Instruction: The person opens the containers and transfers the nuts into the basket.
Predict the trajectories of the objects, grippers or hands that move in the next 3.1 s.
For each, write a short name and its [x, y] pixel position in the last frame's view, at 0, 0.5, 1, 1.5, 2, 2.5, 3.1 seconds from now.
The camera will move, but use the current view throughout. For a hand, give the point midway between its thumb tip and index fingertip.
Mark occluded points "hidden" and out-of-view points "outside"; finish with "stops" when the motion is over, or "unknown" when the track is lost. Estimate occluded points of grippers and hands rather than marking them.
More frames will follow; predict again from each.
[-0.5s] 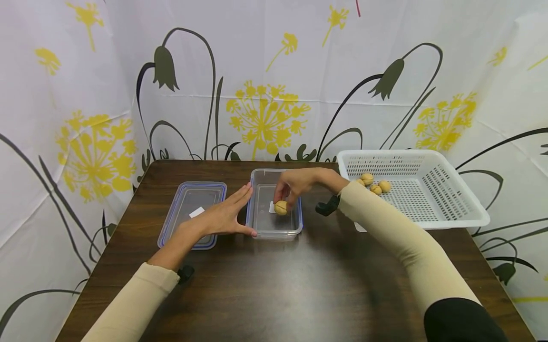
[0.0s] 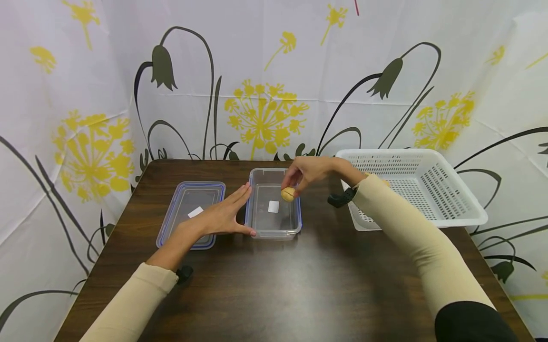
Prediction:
tan walnut: [289, 194] [310, 183] [341, 169] [369, 162] [382, 167] [379, 173] [376, 178]
right hand: [278, 193] [300, 182] [331, 169] [358, 163] [369, 168] [367, 173] [365, 178]

